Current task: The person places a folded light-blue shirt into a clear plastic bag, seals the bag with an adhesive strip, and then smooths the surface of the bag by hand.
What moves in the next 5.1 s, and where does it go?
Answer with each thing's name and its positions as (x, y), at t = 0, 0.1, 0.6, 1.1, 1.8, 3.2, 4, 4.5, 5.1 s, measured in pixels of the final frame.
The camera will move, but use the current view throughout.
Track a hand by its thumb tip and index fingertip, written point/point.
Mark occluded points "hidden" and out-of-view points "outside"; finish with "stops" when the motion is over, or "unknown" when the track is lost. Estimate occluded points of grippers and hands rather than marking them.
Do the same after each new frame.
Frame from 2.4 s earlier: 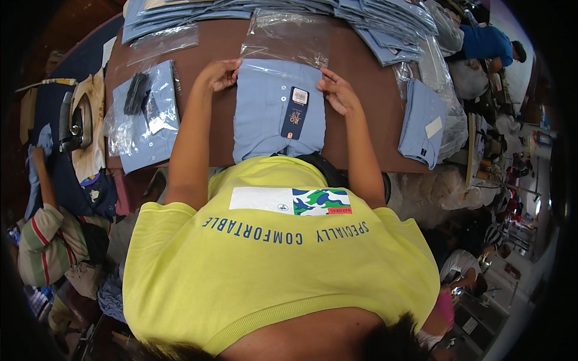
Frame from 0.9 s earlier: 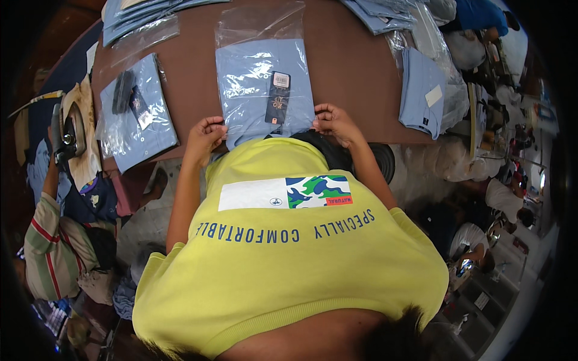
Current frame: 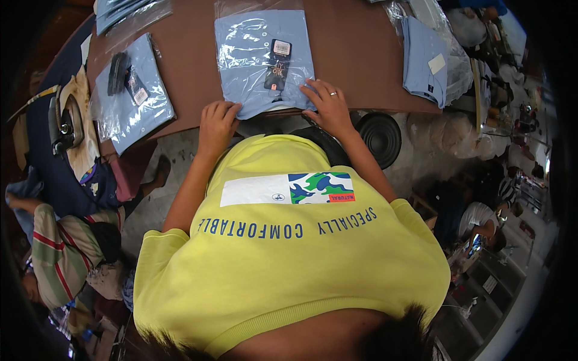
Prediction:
folded light-blue shirt: (266, 60) (266, 59) (267, 41) stops
clear plastic bag: (265, 49) (265, 48) (266, 33) stops
dark navy hang tag: (278, 65) (280, 65) (279, 47) (277, 46) (278, 47) (279, 63) (277, 56) (279, 50) (277, 51)
left hand: (234, 122)/(239, 105) (235, 118)/(240, 106) (245, 98)/(246, 85) (267, 62)/(261, 60) (271, 66)/(264, 66) (267, 103)/(269, 92) (273, 82)/(281, 72) (270, 75)/(278, 58) (276, 88)/(279, 80)
right hand: (307, 113)/(303, 89) (307, 112)/(303, 92) (301, 88)/(299, 80) (289, 87)/(286, 80) (277, 78)/(281, 74) (287, 87)/(288, 78) (289, 79)/(298, 59) (290, 75)/(294, 61) (300, 86)/(298, 82)

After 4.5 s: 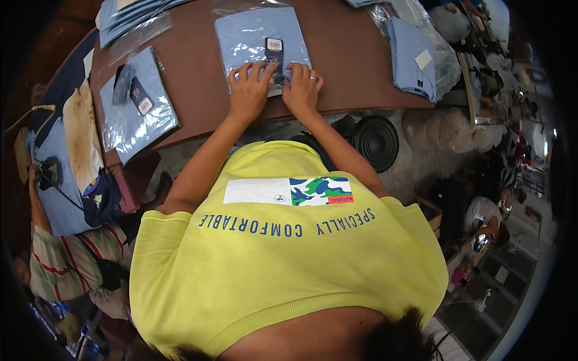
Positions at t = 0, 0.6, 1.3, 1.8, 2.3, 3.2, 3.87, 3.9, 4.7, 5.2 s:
dark navy hang tag: (274, 60) (273, 61) (271, 61) (265, 57) (266, 61) (270, 70) (269, 70) (270, 70) (261, 80) (259, 90)
left hand: (267, 83)/(274, 66) (274, 94)/(276, 87) (267, 92)/(266, 85) (266, 88)/(269, 80) (244, 97)/(255, 88) (263, 93)/(254, 82) (267, 87)/(251, 80) (267, 86)/(251, 80) (263, 99)/(256, 90) (231, 87)/(236, 66)
right hand: (286, 82)/(289, 68) (296, 91)/(294, 87) (281, 97)/(278, 87) (267, 84)/(270, 71) (265, 101)/(268, 92) (289, 102)/(287, 97) (277, 100)/(280, 92) (276, 99)/(280, 91) (274, 103)/(270, 86) (280, 104)/(273, 94)

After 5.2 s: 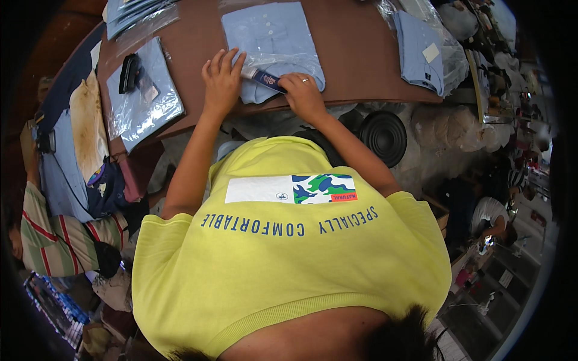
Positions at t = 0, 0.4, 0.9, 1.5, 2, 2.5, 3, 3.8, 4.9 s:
dark navy hang tag: (266, 79) (264, 91) (279, 98) (314, 77) (283, 89) (283, 55) (285, 54) (290, 52) (290, 53)
left hand: (237, 76)/(243, 56) (238, 103)/(242, 90) (274, 99)/(273, 81) (268, 82)/(276, 67) (271, 67)/(272, 60) (273, 83)/(277, 72) (277, 76)/(276, 63) (275, 86)/(274, 82) (287, 87)/(284, 76)
right hand: (286, 93)/(279, 83) (287, 92)/(285, 78) (290, 109)/(293, 93) (306, 89)/(304, 87) (293, 95)/(292, 87) (294, 78)/(296, 69) (299, 89)/(298, 76) (319, 74)/(315, 60) (319, 76)/(321, 74)

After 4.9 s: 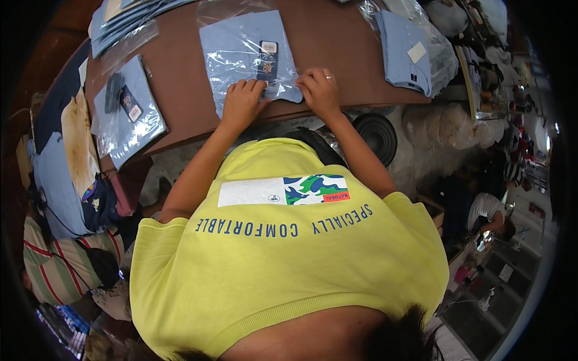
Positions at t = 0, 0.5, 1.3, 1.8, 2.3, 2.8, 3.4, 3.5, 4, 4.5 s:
folded light-blue shirt: (248, 60) (250, 59) (245, 44) (241, 27) (239, 23) (247, 22) (258, 9) (248, 3) (230, 29) (230, 43)
clear plastic bag: (247, 52) (249, 53) (244, 42) (241, 28) (239, 28) (248, 30) (260, 20) (250, 13) (232, 38) (235, 54)
dark navy hang tag: (267, 63) (268, 66) (264, 53) (258, 35) (254, 31) (264, 29) (254, 15) hidden hidden hidden
left hand: (267, 98)/(263, 88) (259, 101)/(259, 92) (234, 92)/(239, 81) (225, 71)/(229, 66) (224, 67)/(227, 65) (231, 63)/(234, 55) (263, 72)/(263, 67) (268, 67)/(269, 61) (242, 105)/(234, 84) (234, 100)/(233, 86)
right hand: (298, 85)/(300, 83) (306, 105)/(306, 100) (280, 81)/(277, 76) (272, 65)/(270, 62) (277, 74)/(272, 69) (288, 85)/(287, 80) (260, 15)/(265, 15) (226, 19)/(237, 11) (244, 72)/(231, 55) (271, 81)/(267, 69)

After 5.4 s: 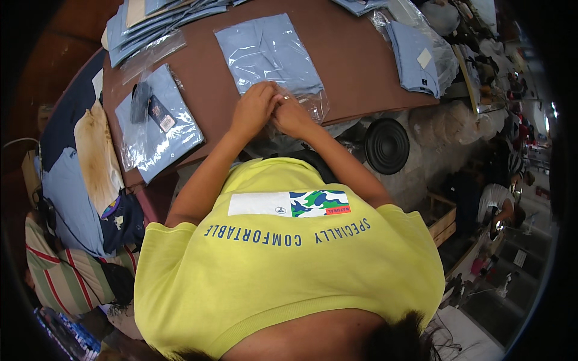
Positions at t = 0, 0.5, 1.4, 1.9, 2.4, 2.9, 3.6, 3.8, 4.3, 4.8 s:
folded light-blue shirt: (268, 57) (268, 57) (275, 69) (279, 68) (281, 70) (278, 71) (276, 73) (277, 73) (273, 69) (276, 62)
clear plastic bag: (272, 68) (272, 68) (278, 81) (281, 82) (282, 82) (281, 85) (277, 85) (278, 85) (273, 72) (276, 65)
left hand: (279, 97)/(275, 88) (278, 106)/(273, 100) (301, 99)/(301, 77) (302, 101)/(303, 76) (269, 148)/(274, 135) (263, 160)/(265, 154) (246, 139)/(250, 129) (239, 122)/(238, 119) (234, 85)/(228, 88) (239, 74)/(239, 79)
right hand: (267, 112)/(263, 94) (265, 83)/(283, 58) (328, 132)/(323, 120) (332, 141)/(330, 137) (309, 108)/(304, 93) (269, 110)/(257, 94) (322, 130)/(313, 122) (322, 113)/(319, 110) (313, 72)/(313, 74) (312, 69)/(314, 71)

